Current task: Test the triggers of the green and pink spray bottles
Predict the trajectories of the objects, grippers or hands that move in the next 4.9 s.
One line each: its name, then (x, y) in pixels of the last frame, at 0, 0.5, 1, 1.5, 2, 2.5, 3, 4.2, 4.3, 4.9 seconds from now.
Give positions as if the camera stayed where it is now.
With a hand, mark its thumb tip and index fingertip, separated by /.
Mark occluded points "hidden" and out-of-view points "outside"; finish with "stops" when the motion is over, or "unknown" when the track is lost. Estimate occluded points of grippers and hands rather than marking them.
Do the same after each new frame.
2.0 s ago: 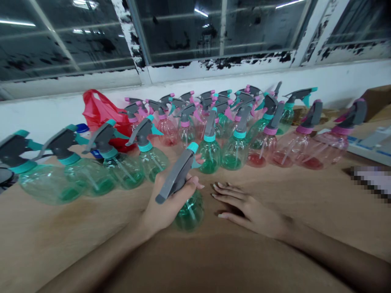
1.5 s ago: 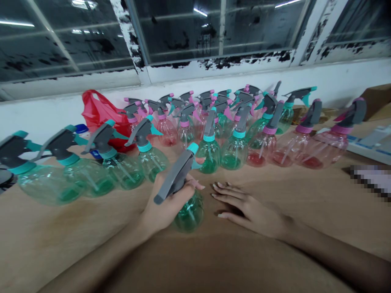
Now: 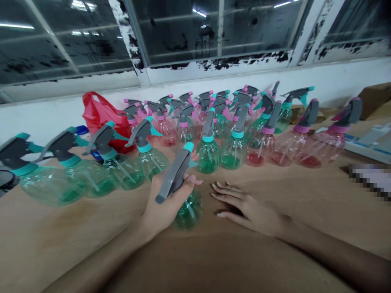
green spray bottle with grey and teal trigger: (183, 194) (183, 194) (184, 195) (180, 166) (179, 155) (178, 151) stops
green spray bottle with grey and teal trigger: (208, 147) (208, 147) (208, 147) (208, 147) (208, 147) (208, 147) (208, 147) (208, 205) (202, 205) (185, 203)
left hand: (193, 175)/(201, 184) (195, 178)/(198, 185) (193, 187)/(193, 179) (168, 211)/(171, 194) (177, 222)/(182, 203) (176, 222)/(182, 202) (176, 219)/(181, 202) (226, 192)/(221, 167) (216, 192)/(218, 175) (200, 189)/(209, 168)

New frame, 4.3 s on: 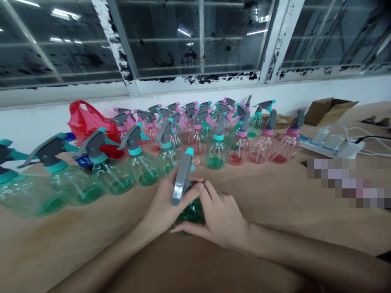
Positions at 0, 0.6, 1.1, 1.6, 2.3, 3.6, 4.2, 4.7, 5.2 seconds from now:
green spray bottle with grey and teal trigger: (189, 197) (176, 198) stops
left hand: (201, 184)/(202, 171) (187, 182)/(194, 166) (187, 183)/(194, 185) (187, 181)/(192, 186) (188, 182)/(191, 164) (187, 182)/(192, 167) (187, 182)/(191, 166) (186, 182)/(192, 169) (187, 182)/(192, 166)
right hand: (173, 235)/(187, 188) (208, 204)/(202, 186) stops

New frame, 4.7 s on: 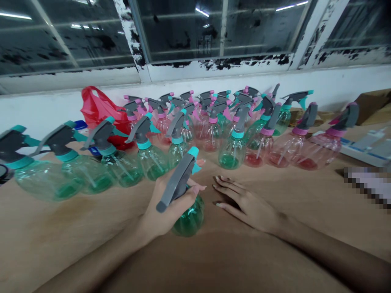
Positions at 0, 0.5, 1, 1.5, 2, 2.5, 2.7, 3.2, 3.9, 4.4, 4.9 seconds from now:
left hand: (198, 186)/(205, 170) (198, 185)/(204, 166) (198, 185)/(203, 165) (197, 188)/(205, 172) (198, 189)/(205, 180) (198, 186)/(202, 190) (198, 186)/(202, 189) (197, 187)/(200, 190) (196, 187)/(201, 189) (198, 188)/(205, 186) (197, 187)/(203, 190)

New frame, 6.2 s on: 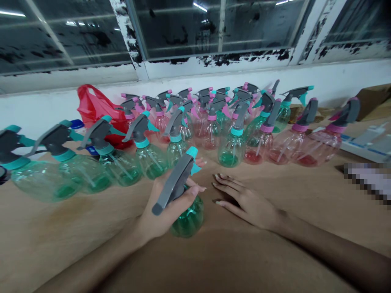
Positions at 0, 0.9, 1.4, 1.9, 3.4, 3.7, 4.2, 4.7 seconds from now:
green spray bottle with grey and teal trigger: (182, 200) (182, 201) (182, 201) (183, 207) (205, 146) (204, 144) (207, 141) (207, 141)
left hand: (197, 187)/(197, 193) (197, 186)/(200, 189) (197, 185)/(202, 194) (201, 188)/(201, 170) (196, 200)/(201, 191) (194, 199)/(197, 188) (193, 194)/(193, 186) (193, 194)/(193, 187)
right hand: (221, 204)/(213, 184) (220, 204)/(212, 184) (221, 205)/(212, 184) (208, 249)/(204, 200) (202, 160)/(215, 143) (201, 157)/(214, 136) (242, 147)/(248, 136) (226, 144)/(237, 132)

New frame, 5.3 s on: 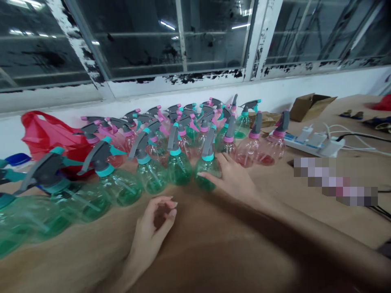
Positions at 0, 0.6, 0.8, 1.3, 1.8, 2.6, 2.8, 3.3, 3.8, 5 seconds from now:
green spray bottle with grey and teal trigger: (208, 165) (199, 214) (189, 219) (173, 228) (174, 228) (174, 227) (174, 227) (173, 227) (173, 227) (173, 222)
left hand: (172, 210)/(170, 203) (218, 199)/(213, 173) (200, 204)/(205, 182) (185, 210)/(197, 198) (185, 211)/(194, 226) (185, 211)/(195, 211) (185, 211)/(194, 213) (186, 209)/(195, 214) (186, 208)/(195, 213) (183, 207)/(193, 201)
right hand: (202, 173)/(211, 159) (190, 256)/(203, 199) (183, 280)/(190, 206) (211, 219)/(205, 191) (209, 221)/(202, 188) (213, 217)/(204, 192) (213, 217)/(204, 192) (215, 211)/(206, 190) stops

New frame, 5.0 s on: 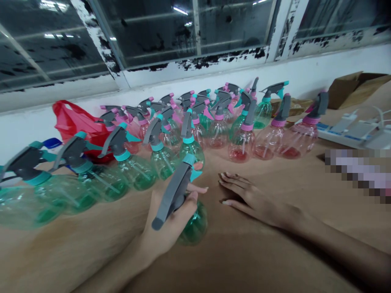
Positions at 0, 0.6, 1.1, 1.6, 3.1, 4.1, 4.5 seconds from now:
left hand: (195, 193)/(206, 189) (194, 192)/(209, 198) (194, 193)/(207, 191) (199, 198)/(209, 203) (195, 196)/(206, 200) (195, 196)/(203, 202) (196, 194)/(204, 203)

